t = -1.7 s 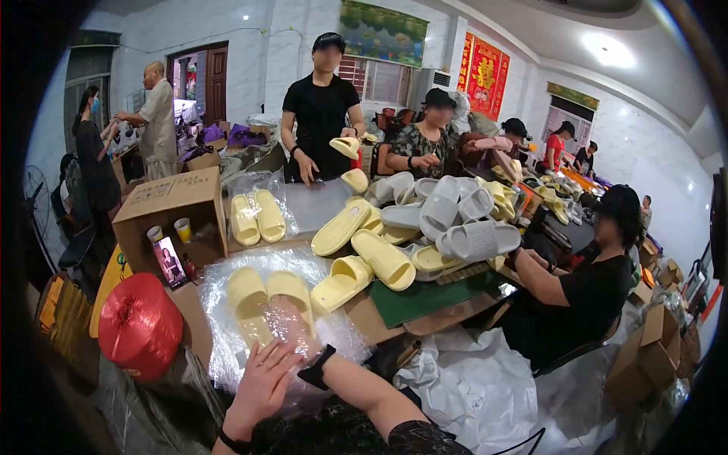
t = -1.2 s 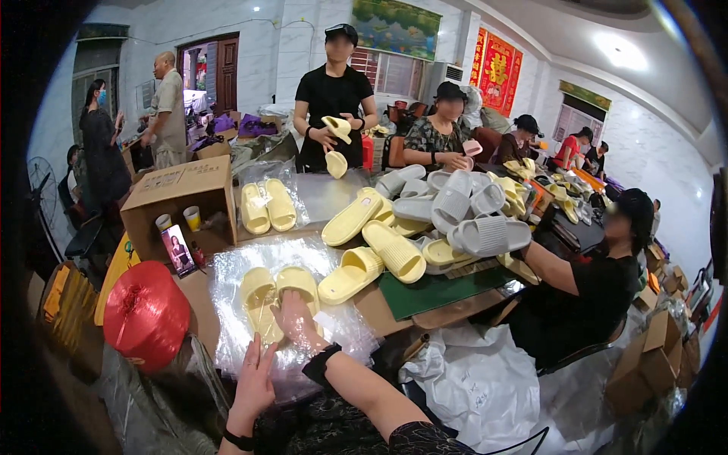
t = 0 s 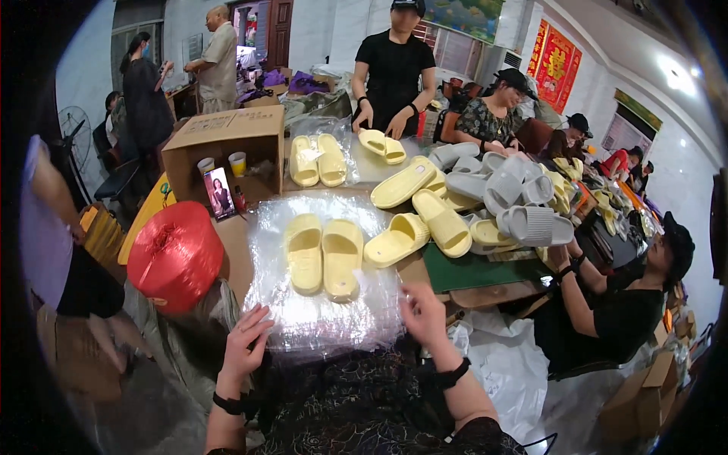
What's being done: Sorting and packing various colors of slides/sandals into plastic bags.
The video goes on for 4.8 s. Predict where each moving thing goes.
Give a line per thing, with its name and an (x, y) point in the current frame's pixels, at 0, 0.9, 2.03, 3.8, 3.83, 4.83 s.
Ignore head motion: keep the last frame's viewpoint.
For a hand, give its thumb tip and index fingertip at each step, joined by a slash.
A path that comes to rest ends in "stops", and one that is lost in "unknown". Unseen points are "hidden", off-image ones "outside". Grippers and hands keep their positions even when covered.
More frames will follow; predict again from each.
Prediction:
left hand: (261, 336)/(271, 323) (262, 324)/(264, 322) (258, 307)/(260, 310) (303, 312)/(302, 291) (314, 316)/(316, 293) (296, 304)/(278, 281)
right hand: (401, 303)/(399, 288) (390, 312)/(381, 296) (371, 293)/(377, 300) (339, 296)/(351, 280) (339, 296)/(351, 279) (348, 287)/(366, 271)

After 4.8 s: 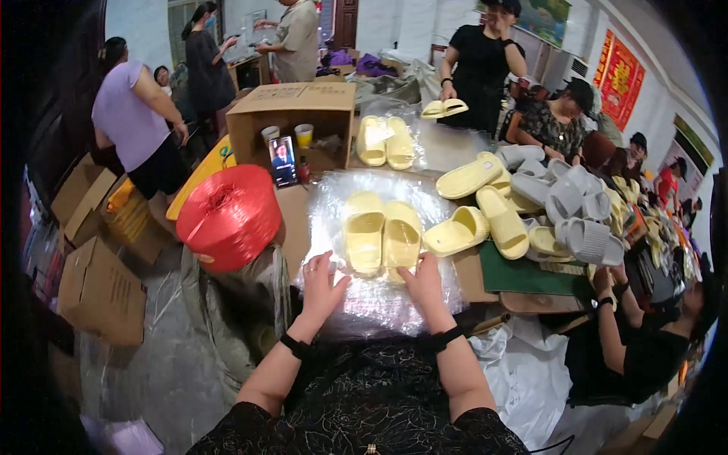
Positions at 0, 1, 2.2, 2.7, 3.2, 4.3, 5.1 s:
pair of yellow slides: (382, 237) (376, 246) (251, 351) (234, 308) (238, 327) hidden hidden
clear plastic bag: (378, 241) (373, 250) (249, 355) (234, 308) (237, 327) hidden hidden
green woven sack: (235, 313) (235, 313) (235, 313) (235, 313) (234, 313) (208, 318) (226, 305)
left hand: (346, 279)/(332, 254) (358, 271)/(345, 256) (224, 354)/(230, 354) (254, 320)/(255, 319) (216, 328)/(224, 337) (238, 346)/(231, 346) (250, 286)/(253, 279)
right hand: (401, 270)/(421, 257) (409, 283)/(417, 268) (391, 294)/(402, 274) (391, 292)/(402, 272) (392, 292)/(403, 272) (389, 290)/(400, 270) (393, 294)/(402, 274)

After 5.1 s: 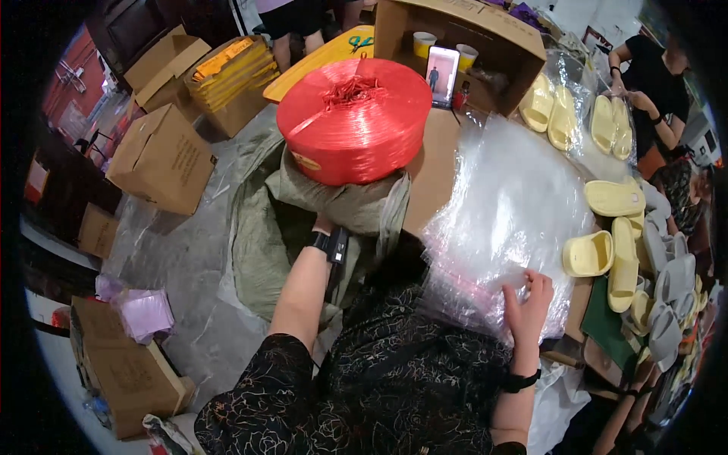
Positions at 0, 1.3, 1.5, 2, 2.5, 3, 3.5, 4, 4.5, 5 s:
green woven sack: (313, 227) (348, 229) (348, 229) (348, 229) (348, 229) (327, 241) (329, 248) (375, 303) stops
left hand: (339, 197)/(345, 189) (356, 253)/(354, 238) (339, 292)/(337, 276) (334, 291)/(336, 277) (356, 254)/(355, 244) (302, 284)/(296, 274) (365, 302)/(353, 280) (507, 271)/(520, 247) (498, 273)/(506, 245) (496, 272)/(503, 242)
right hand: (506, 289)/(526, 273) (504, 305)/(528, 288) (503, 304)/(527, 283) (507, 303)/(531, 284) (507, 296)/(528, 281) (510, 285)/(530, 271) (500, 283)/(517, 267) (580, 267)/(584, 281) (570, 260)/(578, 271) (569, 262)/(574, 274)

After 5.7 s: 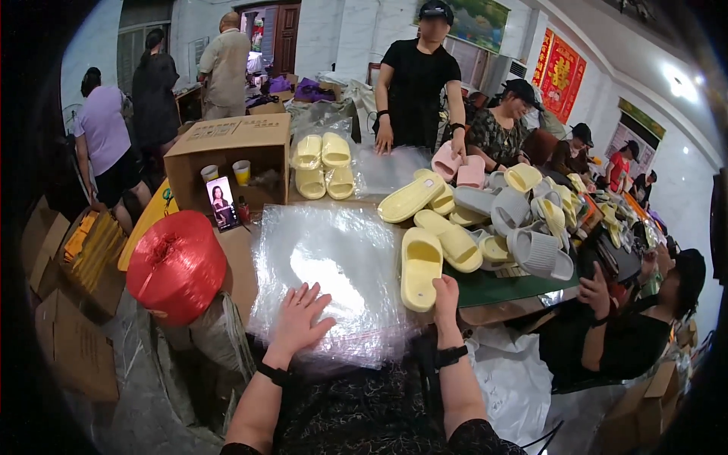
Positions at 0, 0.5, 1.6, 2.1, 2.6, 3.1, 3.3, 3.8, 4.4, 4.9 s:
pair of yellow slides: (422, 268) (374, 230) (356, 244) (350, 258) (341, 264) (338, 268) (340, 266) (340, 267) (349, 264) (344, 261)
right hand: (432, 279)/(428, 277) (414, 291)/(407, 268) (408, 252)/(410, 229) (389, 251)/(393, 238) (379, 254)/(381, 246) (366, 258)/(374, 243) (325, 274)/(344, 255) (334, 263)/(344, 260) (352, 264)/(359, 262) (348, 262)/(355, 260)

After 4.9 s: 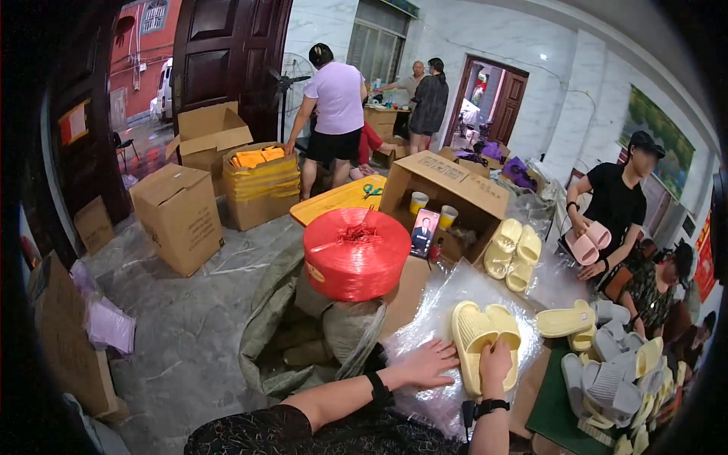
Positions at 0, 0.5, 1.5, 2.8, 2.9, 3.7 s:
pair of yellow slides: (485, 341) (483, 343) (479, 344) (525, 368) (525, 370) (512, 425)
left hand: (451, 381)/(457, 359) (450, 383)/(456, 360) (446, 381)/(456, 359) (461, 389)/(468, 354) (464, 388)/(471, 352) (459, 366)/(465, 359)
right hand: (488, 344)/(494, 347) (487, 344)/(491, 348) (481, 342)/(486, 343) (529, 374)/(529, 383) (528, 378)/(527, 388) (509, 441)/(516, 434)

